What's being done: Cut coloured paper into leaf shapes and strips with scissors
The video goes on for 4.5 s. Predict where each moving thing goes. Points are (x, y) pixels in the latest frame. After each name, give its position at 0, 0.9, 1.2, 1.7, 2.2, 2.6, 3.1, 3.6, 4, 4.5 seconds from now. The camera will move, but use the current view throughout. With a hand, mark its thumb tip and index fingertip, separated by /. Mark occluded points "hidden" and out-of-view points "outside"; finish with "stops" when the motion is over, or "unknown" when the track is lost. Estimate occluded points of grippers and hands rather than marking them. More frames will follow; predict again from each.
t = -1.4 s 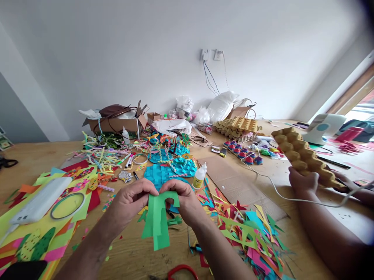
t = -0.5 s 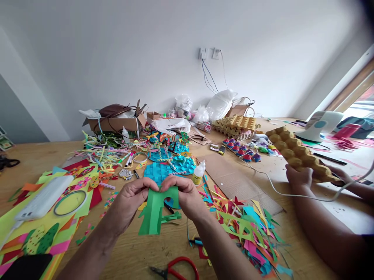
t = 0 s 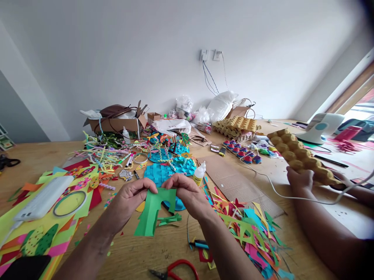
green paper piece: (154, 208) (160, 192) (159, 196) (164, 184) (163, 186) (161, 190) (160, 192) (158, 192) (158, 186) (155, 188)
left hand: (151, 189)/(156, 195) (160, 193)/(162, 194) (159, 196)/(159, 199) (156, 186)/(154, 193) (148, 186)/(151, 192) (145, 185)/(149, 191) (150, 188)/(147, 195) (147, 185)/(146, 192) (141, 189)/(150, 188) (140, 186)/(146, 184)
right hand: (173, 191)/(168, 191) (169, 186)/(169, 188) (164, 191)/(166, 195) (174, 179)/(176, 181) (171, 183)/(173, 184) (169, 186)/(171, 188) (168, 188)/(173, 190) (167, 187)/(172, 190) (174, 185)/(167, 188) (166, 189)/(164, 194)

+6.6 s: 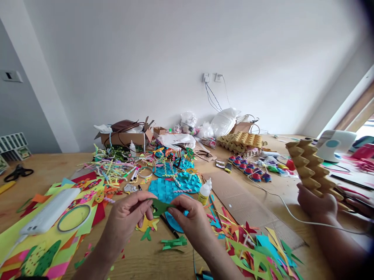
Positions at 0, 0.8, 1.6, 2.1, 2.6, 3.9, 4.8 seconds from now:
green paper piece: (160, 207) (162, 209) (169, 207) (170, 206) (164, 205) (164, 208) (165, 210)
left hand: (150, 201)/(156, 199) (156, 206)/(159, 206) (162, 213)/(170, 211) (165, 216)/(171, 208) (157, 205)/(161, 204) (159, 209)/(162, 208) (163, 210)/(165, 211)
right hand: (169, 209)/(169, 214) (165, 211)/(171, 222) (172, 203)/(174, 216) (174, 199)/(175, 214) (170, 206)/(171, 208) (170, 212)/(169, 217) (170, 212)/(169, 218)

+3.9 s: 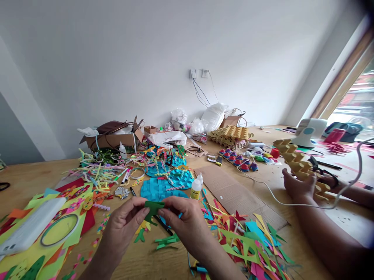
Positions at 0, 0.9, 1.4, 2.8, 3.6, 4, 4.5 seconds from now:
right hand: (159, 212)/(158, 217) (159, 212)/(159, 218) (161, 211)/(164, 222) (159, 210)/(166, 224) (159, 207)/(160, 215) (159, 209)/(158, 218) (156, 215)/(159, 219)

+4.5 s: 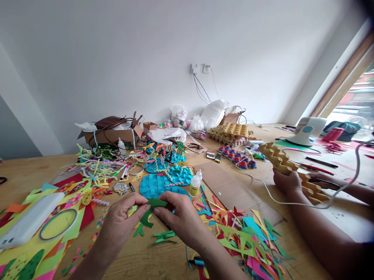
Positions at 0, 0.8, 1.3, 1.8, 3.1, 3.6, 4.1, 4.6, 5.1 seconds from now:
green paper piece: (153, 208) (148, 208) (149, 209) (147, 208) (151, 206) (149, 212) (155, 242) (156, 263) (154, 263)
left hand: (149, 206)/(150, 209) (146, 200)/(143, 208) (148, 201)/(144, 211) (146, 199)/(143, 208) (147, 202)/(143, 213) (148, 204)/(140, 216) (155, 229)/(142, 240) (152, 253)/(140, 270) (152, 250)/(145, 266)
right hand: (154, 210)/(157, 215) (154, 208)/(161, 218) (159, 202)/(167, 216) (155, 208)/(160, 219) (157, 201)/(163, 210) (154, 210)/(163, 218) (165, 238)/(172, 247) (166, 264)/(175, 270) (161, 259)/(172, 274)

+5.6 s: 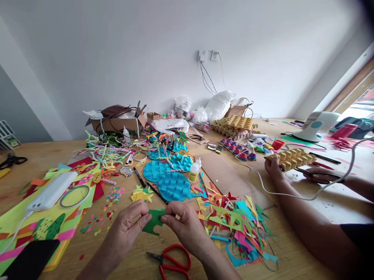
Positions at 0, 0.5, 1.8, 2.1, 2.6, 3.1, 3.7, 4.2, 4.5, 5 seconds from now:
green paper piece: (154, 220) (158, 217) (151, 219) (149, 224) (150, 224) (155, 209) (145, 211) (144, 213) (134, 208) (127, 194)
red-handled scissors: (169, 261) (169, 261) (169, 261) (169, 261) (169, 261) (169, 261) (169, 261) (169, 261) (162, 265) (164, 260)
left hand: (151, 214)/(147, 226) (148, 222)/(160, 224) (149, 211)/(150, 220) (151, 212)/(150, 221) (153, 216)/(150, 224) (140, 212)/(150, 206) (153, 214)/(148, 223) (151, 217)/(151, 218) (143, 210)/(142, 213) (135, 197)/(132, 201)
right hand: (159, 214)/(168, 227) (165, 208)/(164, 228) (160, 215)/(161, 221) (158, 218)/(160, 227) (159, 220)/(162, 229) (164, 208)/(166, 216) (155, 213)/(160, 219) (155, 216)/(159, 225) (166, 254)/(167, 252) (178, 265)/(172, 262)

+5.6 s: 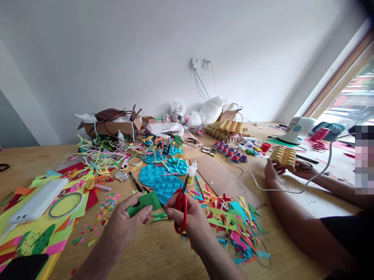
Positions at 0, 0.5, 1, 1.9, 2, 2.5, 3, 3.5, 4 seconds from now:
green paper piece: (146, 204) (144, 202) (141, 209) (143, 212) (142, 212) (136, 213) (136, 219) stops
red-handled scissors: (181, 206) (174, 202) (172, 206) (168, 213) (166, 213) (168, 244) (166, 248) stops
left hand: (153, 207)/(150, 213) (147, 207)/(150, 201) (142, 216)/(148, 209) (151, 213)/(150, 214) (151, 213)/(149, 216) (143, 209)/(144, 210) (145, 215)/(146, 216) stops
right hand: (167, 211)/(171, 207) (157, 205)/(166, 201) (156, 210)/(164, 205) (153, 217)/(157, 211) (152, 217)/(157, 212) (163, 239)/(171, 250) (158, 243)/(169, 250) stops

